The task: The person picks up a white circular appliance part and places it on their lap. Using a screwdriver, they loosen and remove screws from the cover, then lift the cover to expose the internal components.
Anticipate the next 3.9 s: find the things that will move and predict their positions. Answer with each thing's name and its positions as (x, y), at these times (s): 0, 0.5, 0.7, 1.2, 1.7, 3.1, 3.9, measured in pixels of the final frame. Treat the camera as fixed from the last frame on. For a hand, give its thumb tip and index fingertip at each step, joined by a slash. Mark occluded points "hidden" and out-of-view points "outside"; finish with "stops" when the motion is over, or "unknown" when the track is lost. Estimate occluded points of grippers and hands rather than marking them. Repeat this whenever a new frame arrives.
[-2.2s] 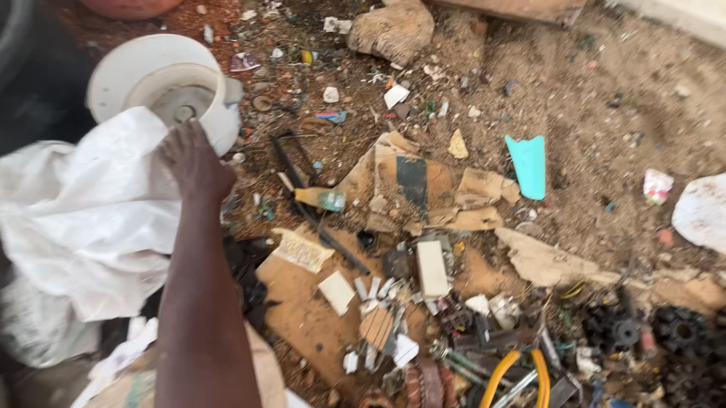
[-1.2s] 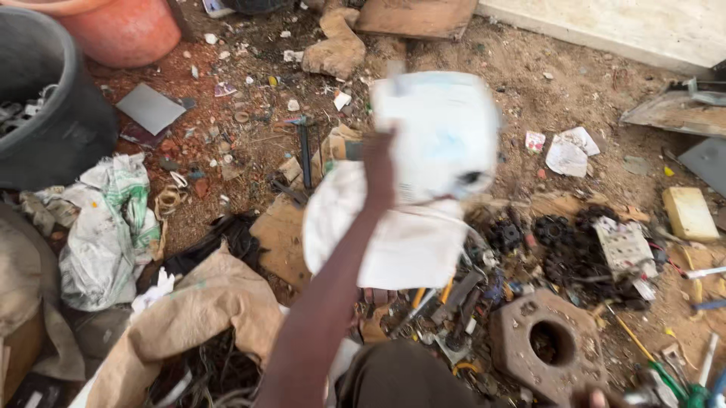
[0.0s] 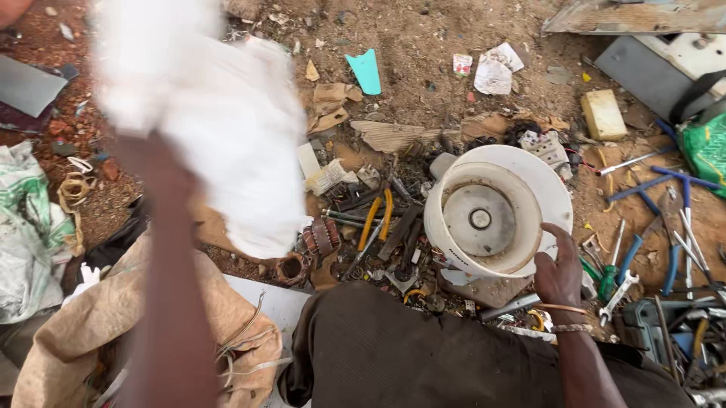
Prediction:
white round appliance housing: (497, 212) (500, 215) (507, 225) (517, 252) (564, 168) (487, 235) (488, 244)
yellow-handled pincers: (379, 210) (379, 210) (386, 202) (359, 204) stops
left hand: (158, 110)/(95, 85) (206, 114)/(157, 94) (398, 204)/(370, 184) (412, 209)/(400, 207) (437, 157)/(462, 130) (493, 275)/(486, 245) (504, 304)/(505, 282)
right hand: (541, 257)/(545, 224) (542, 259)/(546, 226) (545, 273)/(552, 240) (543, 300)/(593, 270) (654, 229)/(642, 193) (510, 317)/(503, 290) (511, 334)/(508, 315)

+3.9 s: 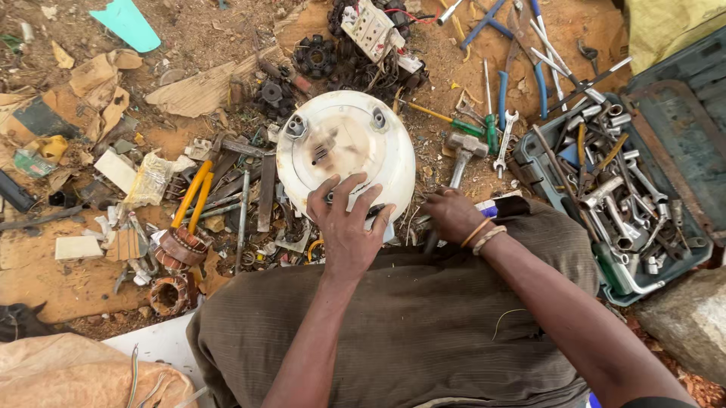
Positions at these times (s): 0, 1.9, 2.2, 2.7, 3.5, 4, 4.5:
white round appliance housing: (346, 159) (359, 144) (359, 151) (382, 173) (385, 161) stops
green-handled screwdriver: (490, 116) (490, 116) (490, 116) (490, 116) (490, 116) (490, 116) (497, 99)
left hand: (391, 210)/(378, 190) (292, 172)/(294, 170) (308, 167)/(288, 159) (362, 186)/(325, 167) (373, 220)/(350, 202) (370, 184)/(357, 161) (370, 184)/(357, 160)
right hand: (425, 227)/(416, 210) (419, 136)/(431, 101) (408, 104)/(397, 111) (442, 156)/(446, 144) (537, 135)/(536, 131) (467, 118)/(472, 115) (464, 128)/(470, 127)

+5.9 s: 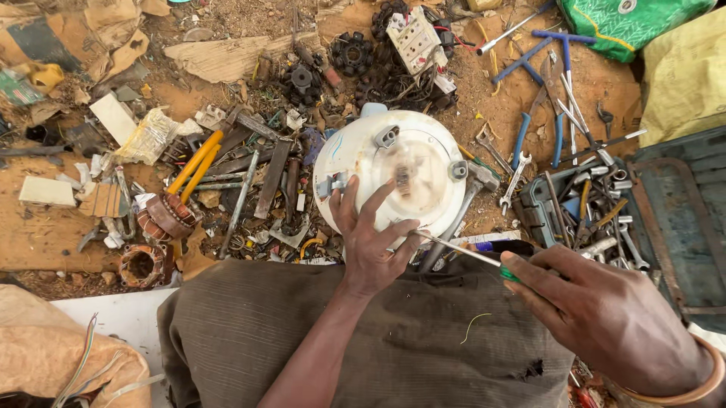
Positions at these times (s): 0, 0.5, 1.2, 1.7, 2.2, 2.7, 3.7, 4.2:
green-handled screwdriver: (493, 263) (495, 247) (504, 269) (521, 282) (501, 270) (496, 255) (487, 244) (531, 222)
left hand: (421, 236)/(414, 231) (430, 244)/(421, 234) (434, 243)/(429, 240) (437, 248)/(427, 246) (425, 247)/(420, 241) (428, 249)/(422, 240) (430, 248)/(418, 237) (429, 257)/(417, 221)
right hand: (520, 302)/(509, 263) (508, 271)/(510, 248) (514, 281)/(518, 276) (533, 300)/(524, 274) (512, 286)/(515, 266) (522, 285)/(504, 248) (519, 251)/(504, 222) (527, 247)/(525, 215)

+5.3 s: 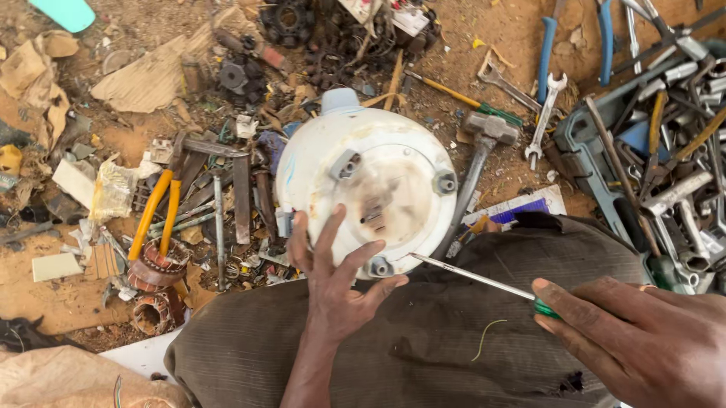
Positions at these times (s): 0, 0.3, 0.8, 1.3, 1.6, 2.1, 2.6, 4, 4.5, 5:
green-handled screwdriver: (528, 297) (488, 318) (466, 307) (488, 309) (514, 297) (498, 294) (471, 294) (470, 292) (487, 291) (482, 199)
left hand: (406, 286)/(381, 251) (396, 284)/(383, 269) (405, 275)/(398, 265) (417, 275)/(409, 264) (422, 276)/(416, 272) (423, 272)/(415, 263) (418, 270)/(408, 264) (423, 271)/(409, 264) (419, 267)/(412, 262) (397, 178)/(390, 147)
right hand: (572, 342)/(546, 295) (545, 367)/(513, 312) (527, 357)/(479, 293) (483, 322)/(497, 298) (539, 341)/(542, 297) (502, 321)/(517, 291) (500, 333)/(481, 288) (496, 329)/(475, 280) (519, 324)/(499, 274) (516, 240)/(508, 189)

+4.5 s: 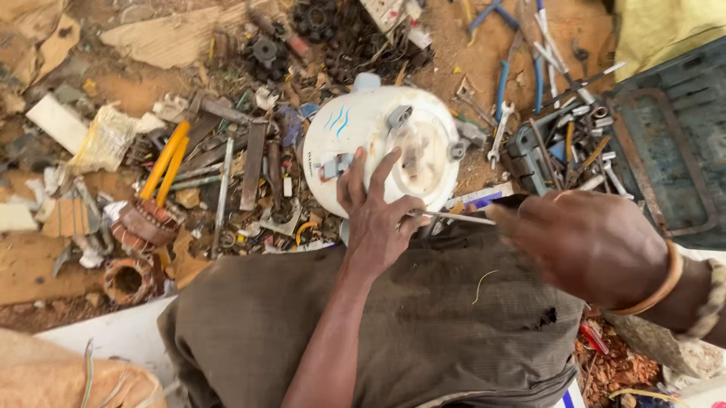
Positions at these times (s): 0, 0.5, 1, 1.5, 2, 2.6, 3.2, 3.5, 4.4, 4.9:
green-handled screwdriver: (490, 222) (497, 140) (483, 121) (487, 134) (491, 118) (486, 106) (483, 96) (486, 99) (481, 102) (479, 101)
left hand: (424, 222)/(420, 215) (419, 137)/(416, 112) (414, 138)/(415, 123) (412, 138)/(419, 127) (420, 129)/(418, 119) (418, 125)/(417, 115) (415, 130)/(412, 114) (408, 129)/(406, 101) (401, 130)/(400, 109) (402, 128)/(399, 109)
right hand: (517, 242)/(498, 209) (522, 165)/(514, 133) (513, 138)/(502, 115) (532, 164)/(495, 133) (517, 141)/(495, 104) (510, 116)/(520, 102) (522, 104)/(521, 82) (523, 112)/(543, 96) (513, 114)/(523, 93) (516, 120)/(519, 97)

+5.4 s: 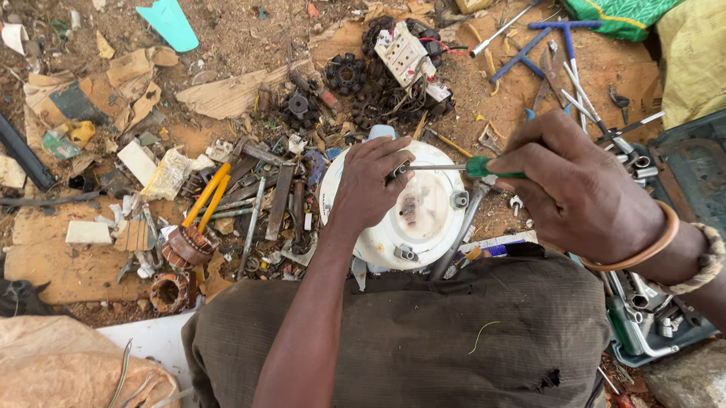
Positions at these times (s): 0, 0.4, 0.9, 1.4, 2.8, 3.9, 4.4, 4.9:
green-handled screwdriver: (468, 168) (470, 160) (479, 165) (484, 165) (489, 152) (485, 164) (476, 163) (483, 166)
left hand: (410, 177)/(410, 159) (411, 177)/(410, 159) (412, 177)/(411, 159) (415, 177)/(415, 158) (425, 174)/(427, 152) (418, 177)/(419, 157) stops
right hand: (497, 179)/(508, 161) (504, 178)/(518, 154) (510, 184)/(518, 169) (507, 176)/(508, 160) (507, 179)/(514, 157) (526, 185)/(508, 157) (498, 187)/(479, 154) (496, 185)/(513, 169)

